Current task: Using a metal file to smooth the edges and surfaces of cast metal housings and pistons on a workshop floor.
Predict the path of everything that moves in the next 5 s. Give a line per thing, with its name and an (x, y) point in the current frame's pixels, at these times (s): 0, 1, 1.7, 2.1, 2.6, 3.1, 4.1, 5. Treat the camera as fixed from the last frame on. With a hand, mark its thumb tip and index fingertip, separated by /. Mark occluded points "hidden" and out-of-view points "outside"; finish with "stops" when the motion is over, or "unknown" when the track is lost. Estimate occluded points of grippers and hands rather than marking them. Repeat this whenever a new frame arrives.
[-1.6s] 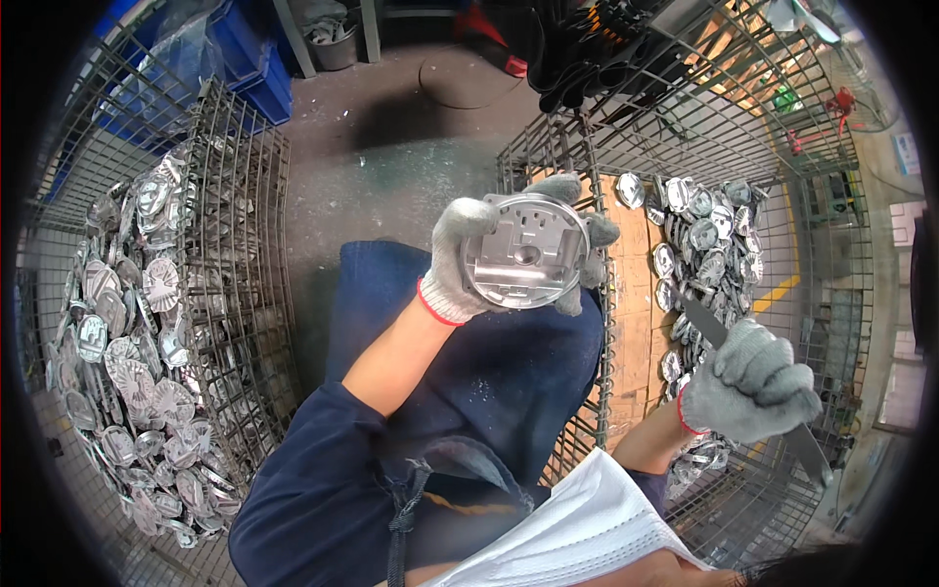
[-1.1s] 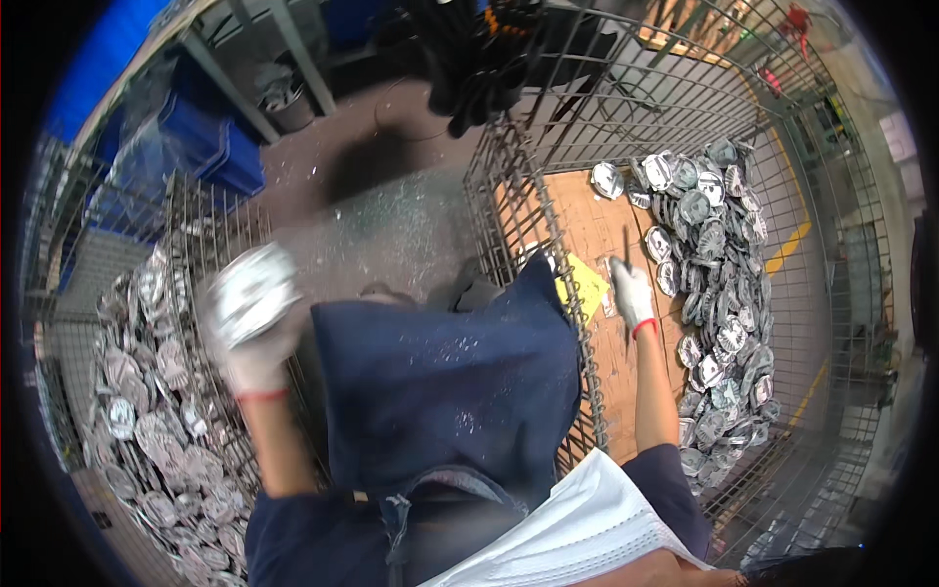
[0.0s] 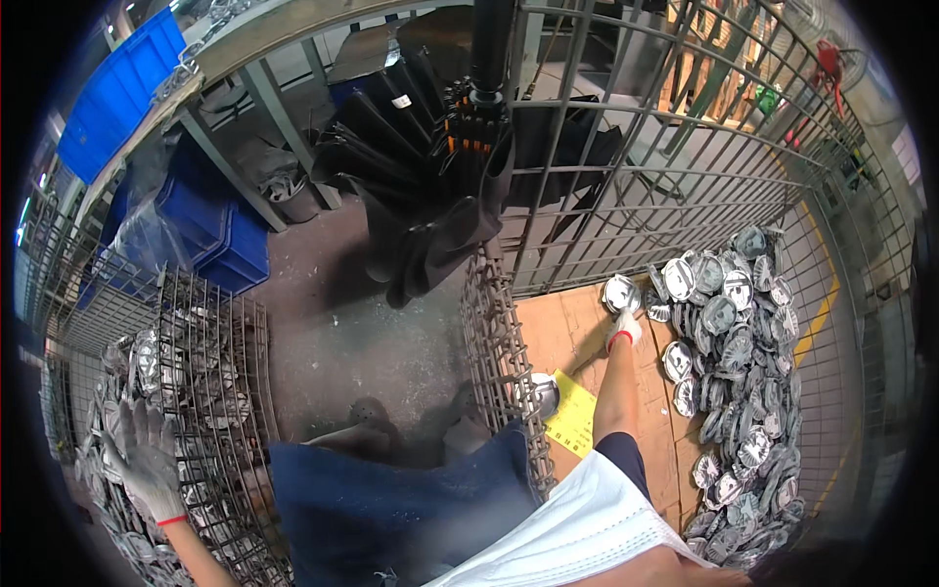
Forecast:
flat metal file: hidden (607, 430) outside outside outside outside outside outside
round cast metal housing: (619, 293) (531, 369) (391, 360) (395, 371) (381, 364) (398, 372) (391, 374) (404, 385)
left hand: (108, 433)/(124, 401) (320, 367)/(410, 364) (229, 365)/(294, 323) (257, 374)/(293, 351) (261, 373)/(304, 342) (268, 378)/(321, 341) (275, 389)/(327, 340) (283, 395)/(331, 338)
right hand: (622, 306)/(620, 325) (557, 407)/(566, 412) unknown

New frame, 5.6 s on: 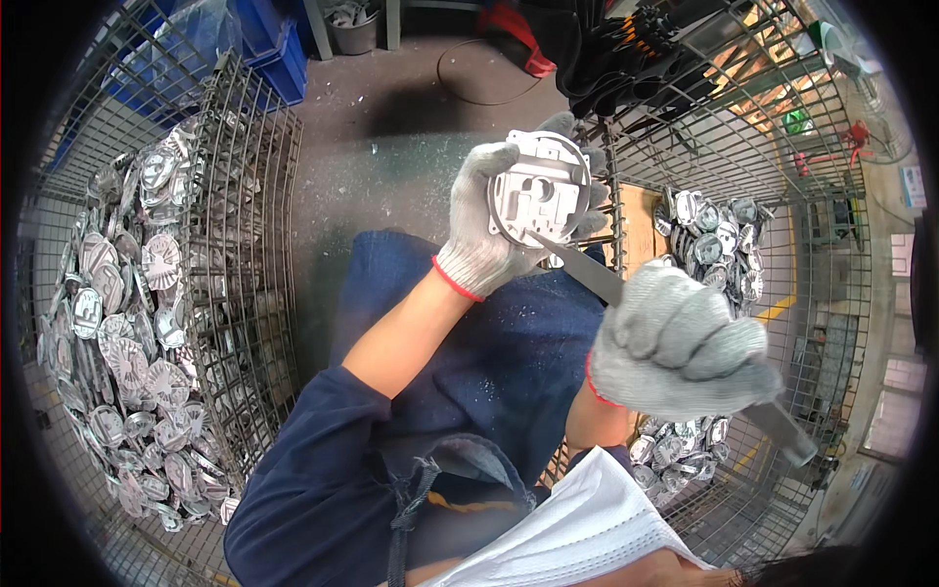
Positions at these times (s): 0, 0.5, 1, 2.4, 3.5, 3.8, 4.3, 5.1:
flat metal file: (675, 335) (696, 266) (705, 321) (705, 357) (678, 301) (673, 341) (686, 328) (710, 346)
left hand: (511, 143)/(565, 122) (523, 148)/(560, 136) (529, 154)/(574, 143) (488, 133)/(552, 130) (501, 146)/(551, 119) (518, 152)/(570, 124) (488, 140)/(555, 117) (508, 148)/(559, 126)
right hand: (781, 370)/(696, 367) (791, 255)/(716, 292) (792, 290)/(717, 316) (812, 384)/(728, 378) (748, 328)/(693, 339) (790, 386)/(696, 386) (795, 374)/(714, 376) (809, 386)/(738, 393)

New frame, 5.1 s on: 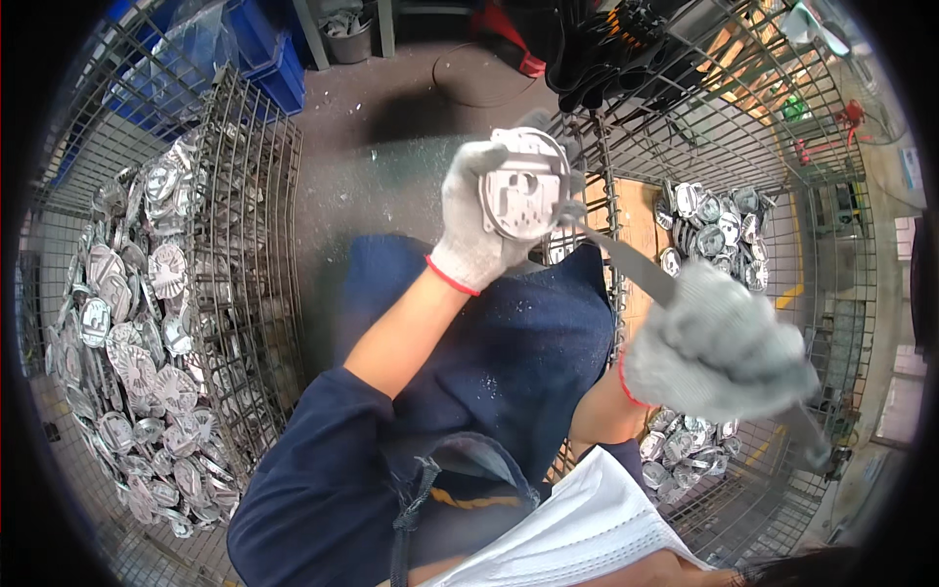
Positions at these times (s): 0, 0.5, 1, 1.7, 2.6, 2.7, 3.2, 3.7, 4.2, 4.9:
flat metal file: (704, 329) (673, 317) (623, 335) (685, 363) (674, 341) (667, 332) (673, 329) (726, 374) (640, 339) (671, 316)
round cast metal housing: (524, 183) (516, 179) (515, 179) (513, 175) (517, 180) (517, 181) (515, 182) (482, 161) hidden hidden
round cast metal housing: hidden hidden hidden hidden hidden hidden hidden (560, 249) (560, 249) (580, 294)
left hand: (494, 143)/(544, 120) (469, 134)/(536, 115) (479, 136)/(530, 115) (480, 132)/(530, 110) (463, 134)/(537, 109) (466, 134)/(543, 107) (461, 135)/(540, 103) (429, 120)/(499, 111) (48, 364)/(56, 283) (571, 132)/(618, 152)
right hand: (811, 365)/(736, 376) (780, 369)/(699, 357) (669, 408)/(642, 381) (778, 417)/(713, 408) (787, 403)/(710, 393) (784, 388)/(701, 382) (784, 377)/(700, 375) (747, 349)/(730, 364) (651, 304)/(642, 316) (563, 266)/(562, 271)

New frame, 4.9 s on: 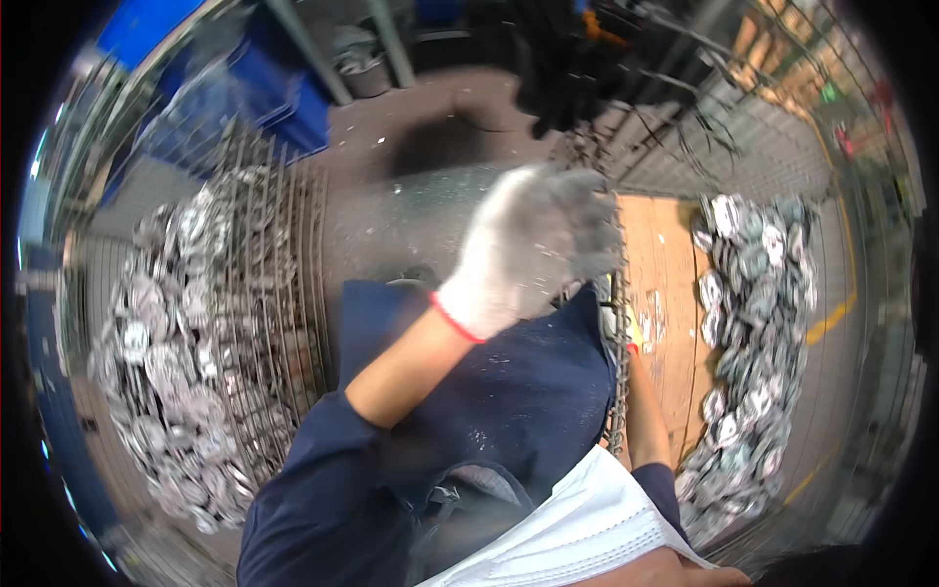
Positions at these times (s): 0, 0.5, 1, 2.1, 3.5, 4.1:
flat metal file: (699, 355) (736, 323) (743, 318) (603, 391) (558, 427) (577, 450)
round cast metal housing: (610, 326) (724, 249) (510, 223) (508, 231) (471, 244) (508, 223)
left hand: (534, 164)/(599, 179) (529, 190)/(589, 206) (440, 164)/(527, 142) (465, 183)/(540, 162) (441, 192)/(528, 174) (476, 167)/(541, 160)
right hand: (592, 297)/(592, 301) (743, 285)/(730, 307) (808, 251)/(744, 311) (784, 439)/(643, 427) (714, 535)/(577, 492) (688, 527)/(580, 452)

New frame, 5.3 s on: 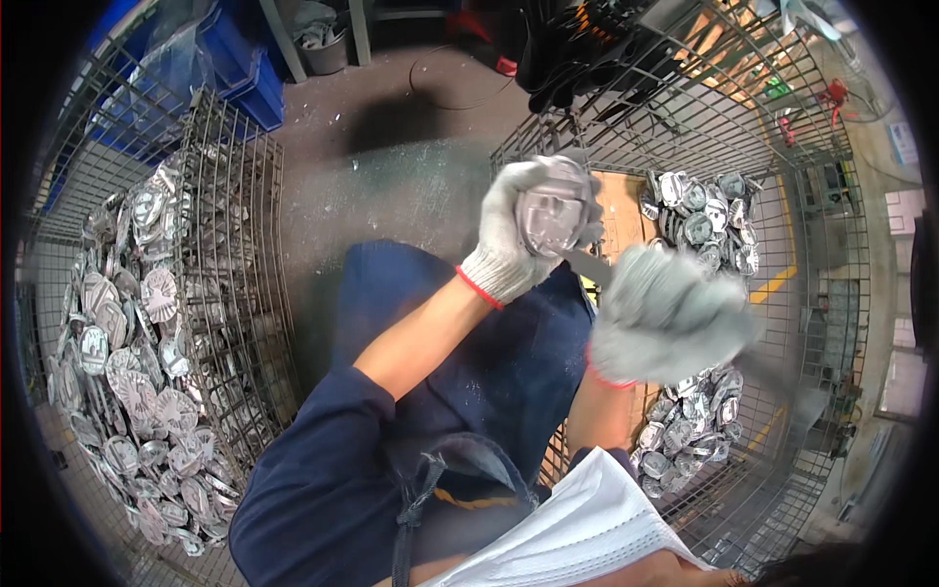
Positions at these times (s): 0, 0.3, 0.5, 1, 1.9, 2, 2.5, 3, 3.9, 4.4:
flat metal file: (687, 323) (703, 290) (678, 352) (692, 316) (694, 365) (690, 351) (648, 332) (679, 365) (697, 309) (705, 368)
round cast metal housing: (553, 205) (556, 206) (552, 201) (542, 190) (535, 191) (538, 194) (530, 184) (549, 197) (538, 196) (540, 195)
left hand: (532, 159)/(582, 158) (546, 162)/(588, 159) (522, 149)/(583, 148) (502, 140)/(569, 133) (493, 144)/(566, 133) (496, 144)/(570, 137) (486, 143)/(557, 135) (524, 148)/(578, 138) (500, 147)/(584, 140) (517, 150)/(571, 146)
right hand: (761, 312)/(683, 321) (778, 281)/(713, 311) (767, 385)/(683, 370) (785, 342)/(711, 346) (785, 429)/(712, 413) (783, 407)/(710, 394) (734, 397)/(659, 373) (778, 418)/(693, 403) (779, 330)/(707, 338) (794, 421)/(726, 401)

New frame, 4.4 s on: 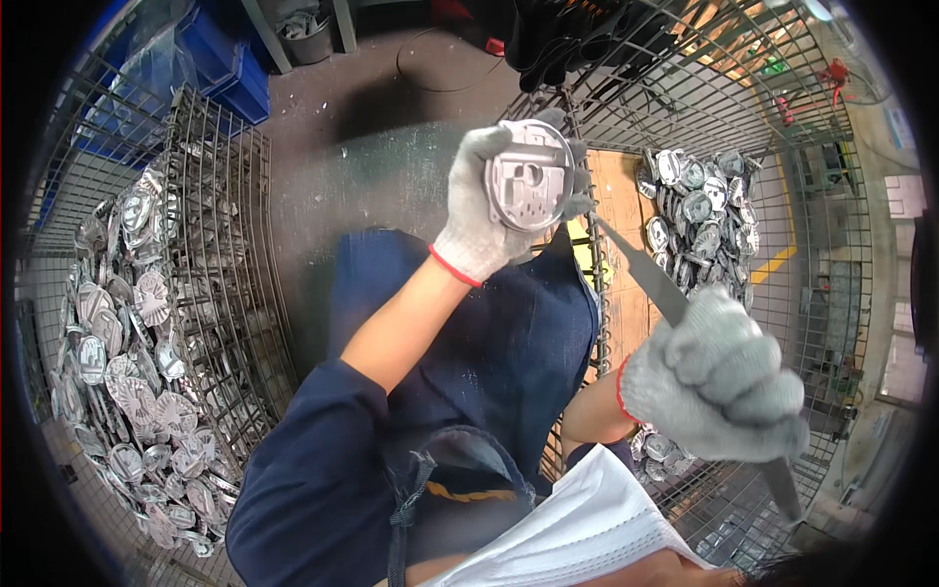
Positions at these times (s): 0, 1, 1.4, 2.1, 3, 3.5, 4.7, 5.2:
flat metal file: (710, 360) (658, 339) (684, 387) (611, 381) (643, 363) (667, 348) (627, 291) (479, 314)
round cast metal housing: (530, 175) (526, 176) (571, 218) (420, 144) hidden hidden hidden hidden
round cast metal housing: hidden hidden hidden hidden (625, 427) (667, 296) (444, 165) (477, 164)
left hand: (504, 128)/(562, 123) (473, 125)/(556, 119) (551, 164)/(620, 164) (375, 117)/(438, 107) (132, 205)/(181, 129) (577, 184)/(623, 205) (377, 125)/(467, 97) (437, 118)/(470, 115)
right hand: (803, 417)/(732, 396) (744, 375)/(661, 360) (772, 446)/(703, 427) (604, 363)/(601, 375) (648, 420)/(636, 422) (677, 316)/(669, 332) (782, 331)/(668, 344) (690, 360)/(552, 356)

